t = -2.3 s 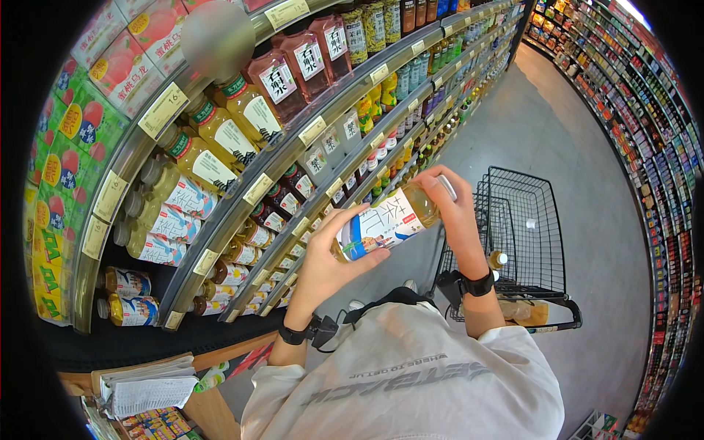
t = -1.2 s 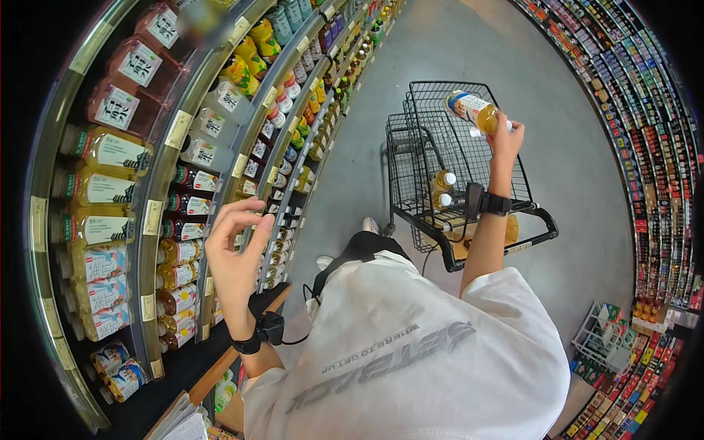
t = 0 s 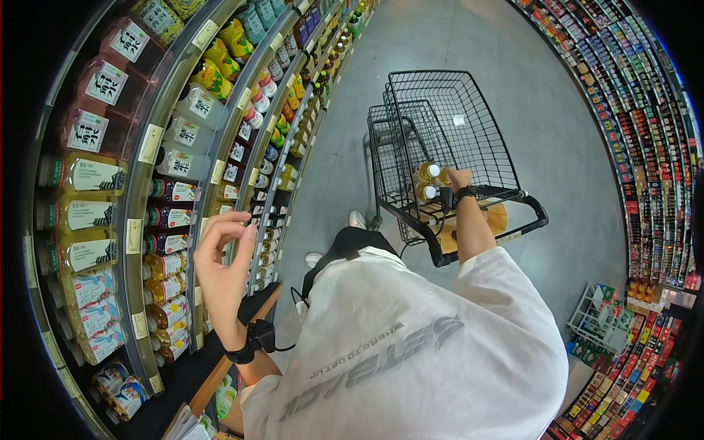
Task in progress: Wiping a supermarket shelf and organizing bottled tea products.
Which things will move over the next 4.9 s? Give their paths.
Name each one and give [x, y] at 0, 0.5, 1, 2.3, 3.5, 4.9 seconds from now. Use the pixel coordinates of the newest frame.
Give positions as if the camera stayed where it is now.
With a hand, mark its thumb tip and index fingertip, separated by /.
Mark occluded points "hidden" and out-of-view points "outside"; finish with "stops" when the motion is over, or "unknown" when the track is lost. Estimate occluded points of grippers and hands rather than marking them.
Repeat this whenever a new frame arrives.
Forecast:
yellow tea bottle with blue-and-white label: [128, 399] [128, 399] [128, 399] [123, 402] [121, 381] [163, 283]
left hand: [250, 231]/[247, 231] [241, 236]/[238, 238] [169, 262]/[172, 273] [121, 400]/[121, 418] [118, 372]/[112, 394] [129, 288]/[126, 276]
right hand: [446, 171]/[456, 176] [448, 174]/[455, 179] [458, 154]/[460, 160] [357, 120]/[358, 123] [353, 119]/[355, 122] [209, 323]/[181, 284]

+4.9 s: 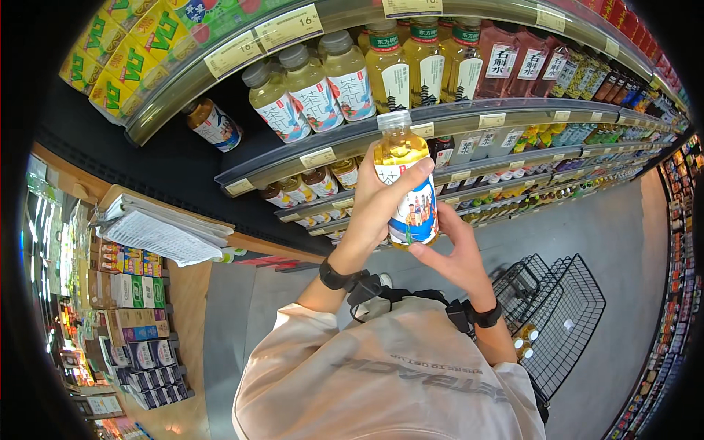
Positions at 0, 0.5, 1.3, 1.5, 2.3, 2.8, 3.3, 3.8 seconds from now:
yellow tea bottle with blue-and-white label: [405, 185] [417, 184] [425, 185] [426, 184] [438, 189] [477, 214] [511, 221] [556, 284]
left hand: [429, 163]/[411, 147] [444, 174]/[419, 145] [460, 188]/[424, 149] [461, 190]/[424, 146] [468, 205]/[442, 152] [486, 241]/[482, 177] [483, 257]/[491, 182] [488, 283]/[529, 242]
right hand: [409, 250]/[421, 207] [405, 249]/[420, 207] [403, 247]/[423, 202] [405, 244]/[425, 197] [444, 240]/[452, 204] [477, 212]/[489, 190] [523, 200]/[521, 190] [552, 248]/[541, 249]

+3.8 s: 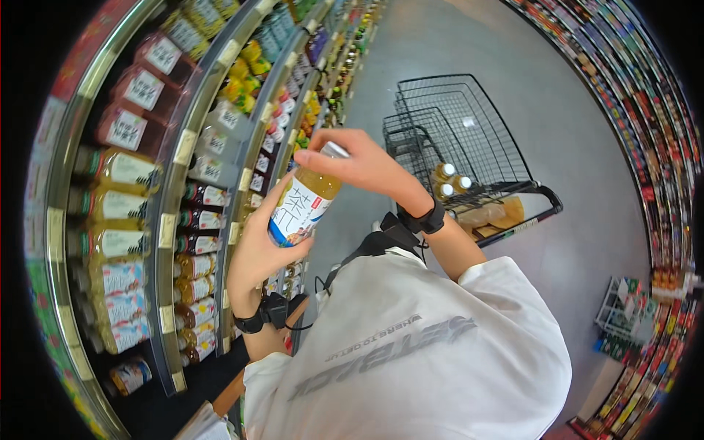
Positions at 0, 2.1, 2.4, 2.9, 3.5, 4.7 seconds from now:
yellow tea bottle with blue-and-white label: [305, 200] [470, 145] hidden hidden hidden hidden
yellow tea bottle with blue-and-white label: [130, 376] [130, 376] [129, 378] [131, 373] [146, 372] [138, 299]
left hand: [310, 241]/[294, 172] [143, 384]/[139, 378] [132, 369]/[133, 397] [123, 360]/[125, 383] [134, 382]/[133, 374] [150, 279]/[109, 313]
right hand: [304, 154]/[315, 157] [462, 134]/[469, 138] [456, 112]/[461, 113] [439, 103]/[440, 101] [410, 96]/[409, 95] [239, 312]/[188, 287]

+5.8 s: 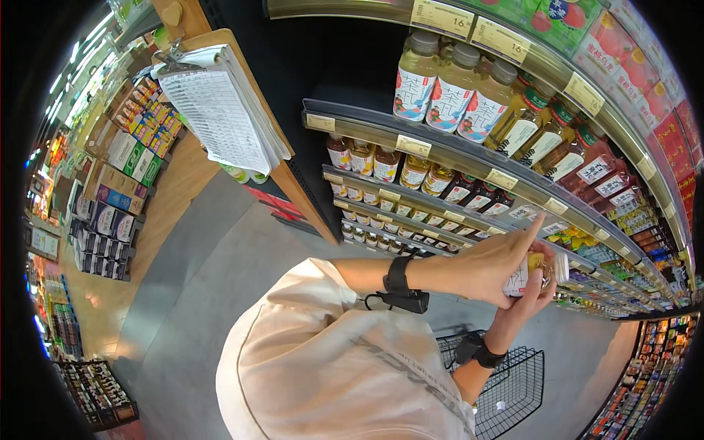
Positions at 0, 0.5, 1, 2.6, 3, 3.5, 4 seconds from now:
yellow tea bottle with blue-and-white label: [528, 274] [538, 299] [526, 318] [501, 283] [522, 304] [529, 401] [482, 376]
left hand: [515, 303]/[542, 212] [501, 319]/[539, 281] [479, 344]/[510, 315] [472, 279]/[502, 256] [487, 285]/[519, 270] [521, 320]/[548, 303] [521, 323]/[541, 302]
right hand: [539, 270]/[544, 249] [555, 308]/[567, 281] [562, 331]/[555, 331] [531, 307]/[519, 290] [532, 315]/[528, 304] [533, 402]/[530, 405] [484, 370]/[485, 375]

